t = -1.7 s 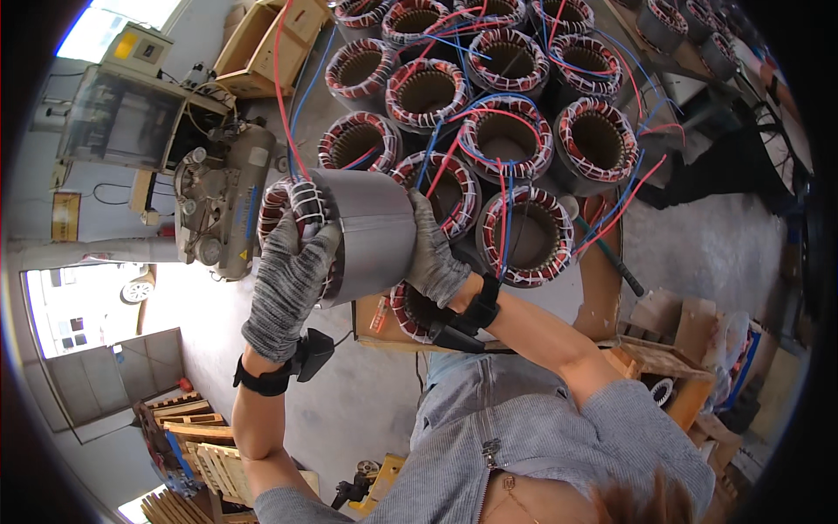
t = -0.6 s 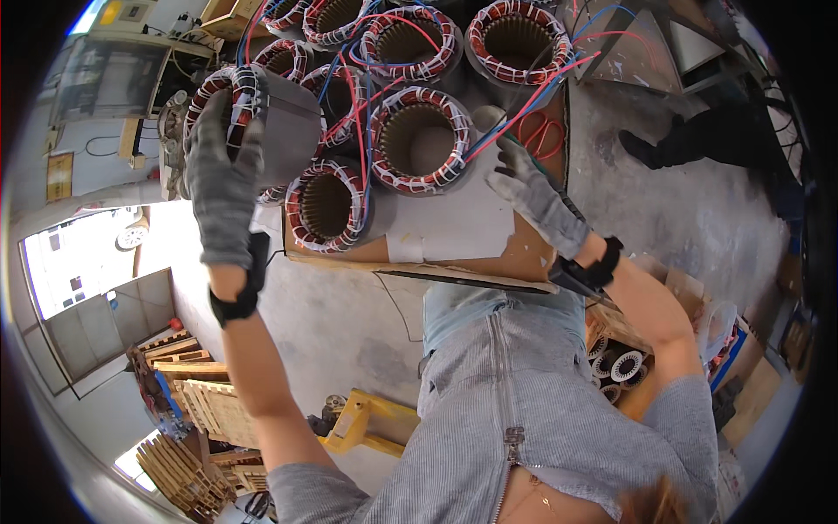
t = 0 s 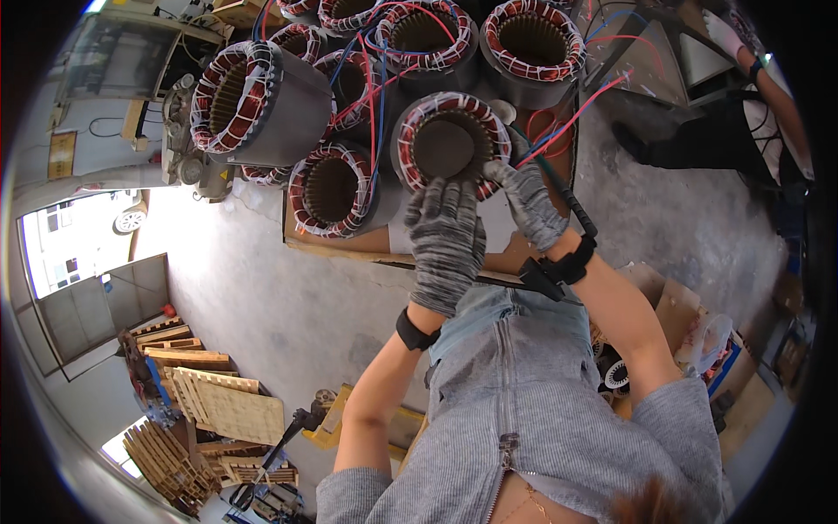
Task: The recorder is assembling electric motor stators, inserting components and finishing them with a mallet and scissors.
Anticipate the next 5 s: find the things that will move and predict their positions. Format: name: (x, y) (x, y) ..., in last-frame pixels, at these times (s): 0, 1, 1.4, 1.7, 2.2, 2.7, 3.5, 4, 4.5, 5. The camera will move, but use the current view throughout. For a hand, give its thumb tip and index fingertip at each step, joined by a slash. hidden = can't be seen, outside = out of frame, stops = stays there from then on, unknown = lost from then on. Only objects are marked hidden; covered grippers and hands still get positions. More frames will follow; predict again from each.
wound motor stator with lead wires: (453, 147) (504, 224) (489, 230) (493, 230) (497, 233) (502, 251) (511, 240) (517, 265) (520, 276) (518, 275)
left hand: (475, 221)/(469, 184) (460, 250)/(430, 212) (419, 224)/(426, 222) (439, 177)/(454, 191) (431, 245)/(431, 232) (431, 227)/(434, 213) (437, 246)/(433, 231) (547, 246)/(573, 238) (559, 287)/(562, 273) (571, 282)/(573, 268)
right hand: (487, 165)/(496, 127) (556, 211)/(544, 183) (542, 268)/(542, 246) (528, 254)/(527, 238) (538, 273)/(539, 250) (544, 279)/(542, 269) (564, 256)/(561, 253) (572, 281)/(557, 279) (568, 290)/(569, 284) (559, 274)/(554, 265)

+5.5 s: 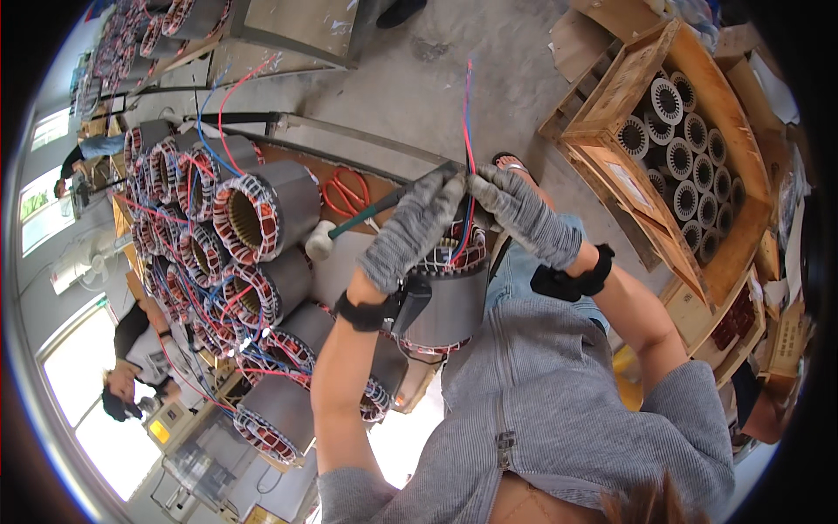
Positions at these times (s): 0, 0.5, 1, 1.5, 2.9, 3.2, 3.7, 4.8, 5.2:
wound motor stator with lead wires: (443, 291) (443, 291) (443, 291) (443, 291) (443, 291) (443, 291) (412, 297) (429, 295) (391, 287)
white-headed mallet with green handle: (376, 210) (376, 210) (376, 210) (376, 210) (376, 210) (376, 210) (363, 211) (392, 158) (408, 37)
red-handled scissors: (352, 199) (352, 199) (352, 199) (352, 199) (352, 199) (352, 199) (352, 199) (389, 150) (409, 34)
left hand: (461, 205)/(458, 178) (467, 233)/(475, 219) (467, 223)/(472, 226) (472, 190)/(471, 188) (483, 94)/(484, 105) (309, 233)/(277, 193) (425, 333)/(433, 308) (459, 327)/(439, 317) (410, 304)/(391, 312)
right hand: (477, 181)/(458, 184) (464, 104)/(448, 120) (479, 91)/(462, 97) (461, 242)/(445, 235) (475, 124)/(457, 146) (475, 196)/(454, 191) (415, 194)/(364, 181) (433, 139)/(379, 153) (440, 53)/(412, 40)

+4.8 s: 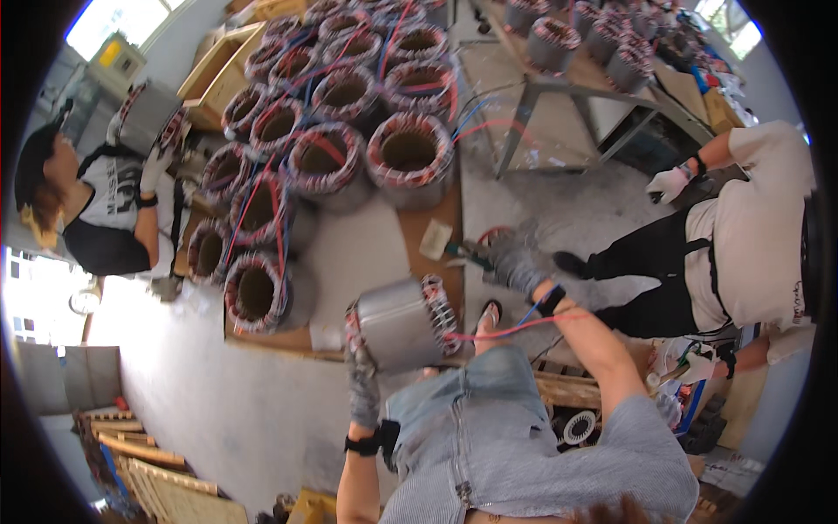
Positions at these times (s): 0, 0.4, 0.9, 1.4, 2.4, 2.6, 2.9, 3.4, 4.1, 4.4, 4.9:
wound motor stator with lead wires: (399, 325) (399, 295) (395, 304) (449, 262) stops
white-headed mallet with green handle: (474, 255) (561, 233) (614, 168) (669, 142) (645, 51) (637, 53) (584, 81) (598, 67) stops
red-handled scissors: (479, 252) (558, 237) (605, 171) (666, 143) (638, 60) (623, 60) (564, 74) (563, 81) stops
wound motor stator with lead wires: hidden (600, 39) (600, 39) (600, 39) (600, 39) (600, 39) (600, 39) (600, 39) (578, 31) (562, 33) (570, 29)
left hand: (362, 358)/(355, 336) (369, 310)/(351, 296) (390, 324)/(352, 304) (592, 139)/(586, 128) (627, 48)/(622, 51) (610, 46)/(609, 51) (571, 78)/(566, 82) (585, 57)/(576, 34) (589, 53)/(581, 42) (585, 47)/(570, 37) (600, 63)/(590, 62)
right hand: (488, 277)/(466, 241) (548, 258)/(551, 235) (596, 185)/(597, 181) (661, 158)/(661, 153) (640, 65)/(625, 56) (629, 58)/(618, 50) (654, 61)/(649, 55) (630, 48)/(622, 43) (600, 35)/(588, 23) (638, 41)/(629, 31) (670, 80)/(664, 73)

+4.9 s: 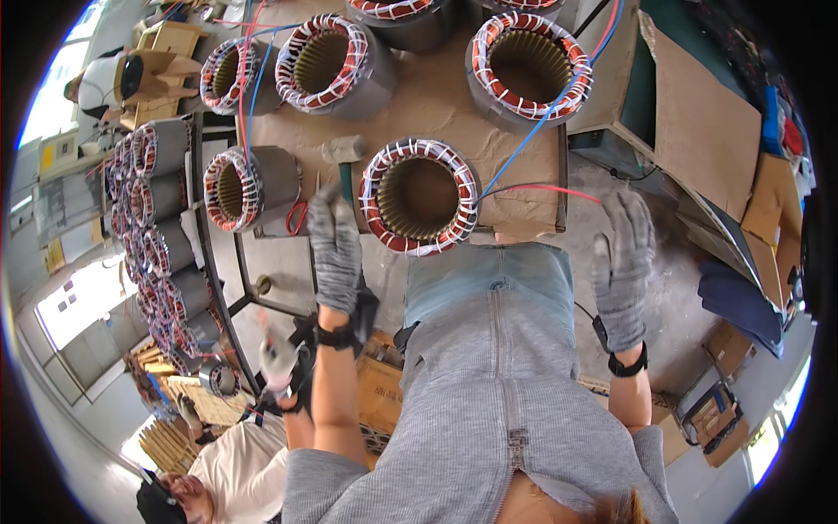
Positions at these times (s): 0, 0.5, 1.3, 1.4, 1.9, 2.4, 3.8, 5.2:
wound motor stator with lead wires: (420, 196) (429, 199) (476, 198) (483, 194) (467, 181) (463, 180) (450, 178) (433, 184)
left hand: (341, 207)/(337, 189) (367, 204)/(387, 195) (391, 188)/(405, 182) (399, 190)/(422, 184) (366, 188)/(378, 178) (337, 213)/(351, 196) (349, 240)/(344, 212) (336, 224)/(339, 213)
right hand: (606, 239)/(610, 203) (511, 229)/(505, 179) (466, 254)/(483, 226) (485, 243)/(498, 223) (474, 202)/(474, 193) (485, 251)/(487, 222) (479, 246)/(482, 218) (472, 251)/(480, 218)

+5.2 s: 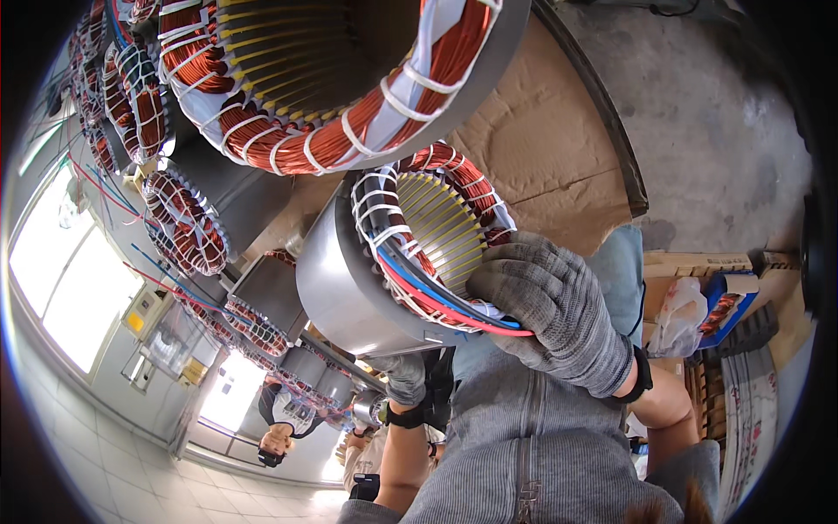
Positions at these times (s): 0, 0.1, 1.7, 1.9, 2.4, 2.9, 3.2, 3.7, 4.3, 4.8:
wound motor stator with lead wires: (399, 253) (401, 253) (383, 294) (394, 289) (382, 273) (409, 264) (412, 260) (416, 265) (422, 266) (428, 260)
left hand: (343, 329)/(353, 288) (344, 337)/(354, 294) (504, 462)/(512, 409) (573, 346)/(578, 304) (406, 355)/(410, 300) (368, 358)/(391, 314) (374, 360)/(393, 324) (353, 373)/(382, 319) (380, 373)/(390, 323) (402, 366)/(412, 314)
right hand: (494, 328)/(483, 285) (495, 328)/(482, 285) (470, 302)/(440, 255) (348, 261)/(289, 214) (367, 276)/(322, 197) (452, 290)/(432, 258) (499, 237)/(484, 208) (486, 302)/(474, 247) (544, 249)/(506, 206) (518, 238)/(476, 208)

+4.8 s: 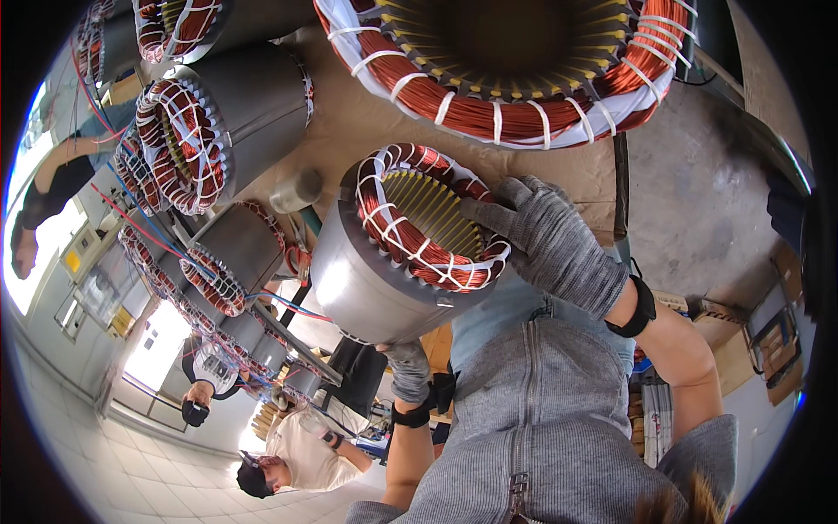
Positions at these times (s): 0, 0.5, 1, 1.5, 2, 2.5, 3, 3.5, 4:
wound motor stator with lead wires: (406, 244) (400, 240) (390, 230) (378, 222) (392, 231) (410, 244) (409, 225) (404, 275) (454, 227)
left hand: (366, 344)/(374, 294) (327, 327)/(344, 277) (350, 317)/(331, 281) (284, 295)/(308, 260) (392, 311)/(360, 279) (362, 291)/(396, 256) (333, 265)/(381, 242) (301, 244)/(360, 249) (344, 164)/(365, 152)
right hand: (505, 238)/(475, 204) (504, 261)/(487, 228) (495, 277)/(484, 232) (474, 280)/(464, 227) (475, 294)/(477, 225) (439, 194)/(452, 219) (482, 221)/(474, 220) (461, 308)/(463, 260) (411, 350)/(417, 272)

